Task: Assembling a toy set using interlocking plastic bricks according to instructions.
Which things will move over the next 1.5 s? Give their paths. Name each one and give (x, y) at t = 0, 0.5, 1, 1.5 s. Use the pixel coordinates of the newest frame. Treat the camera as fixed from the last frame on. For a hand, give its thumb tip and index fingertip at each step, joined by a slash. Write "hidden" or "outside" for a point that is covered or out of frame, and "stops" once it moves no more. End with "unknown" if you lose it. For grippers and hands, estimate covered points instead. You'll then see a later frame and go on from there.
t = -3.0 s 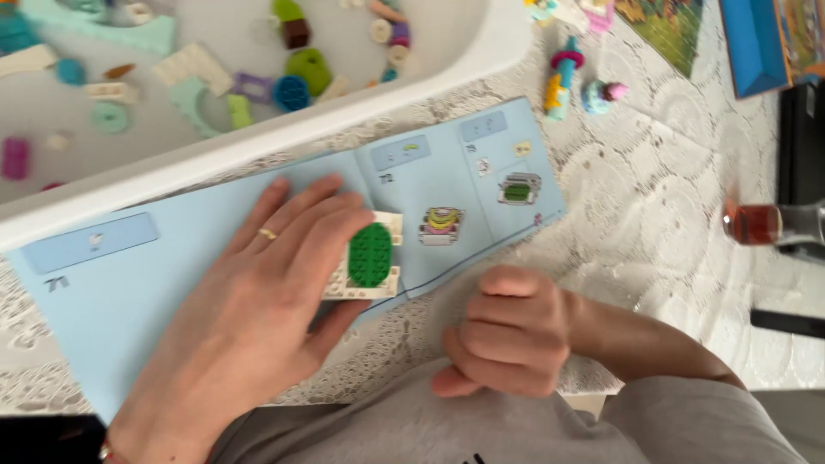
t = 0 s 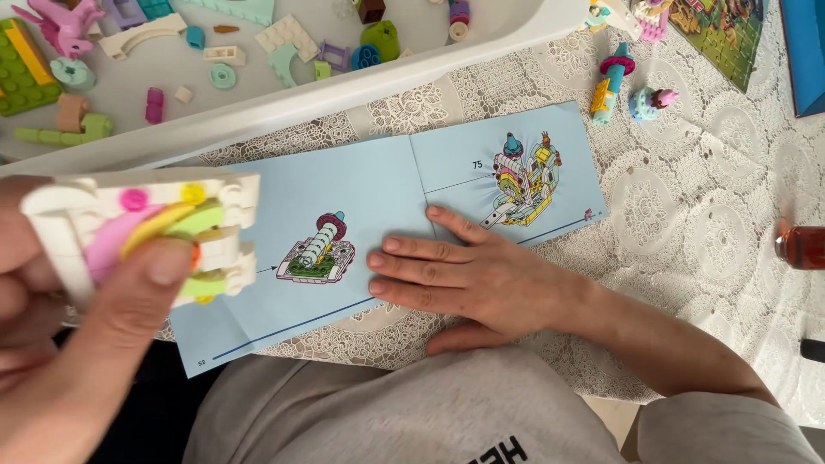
white brick assembly with rainbow arch: (144, 242) (200, 236) (326, 225) (392, 222)
blue and yellow brick pillar with magenta ring: (611, 84) (611, 84) (611, 84) (626, 94)
left hand: (180, 267)/(150, 212) (240, 252)/(221, 196) (338, 251)/(331, 206) (394, 260)/(381, 182)
right hand: (429, 354)/(376, 287) (430, 357)/(378, 289) (539, 207)/(529, 186) (613, 112)/(641, 105)

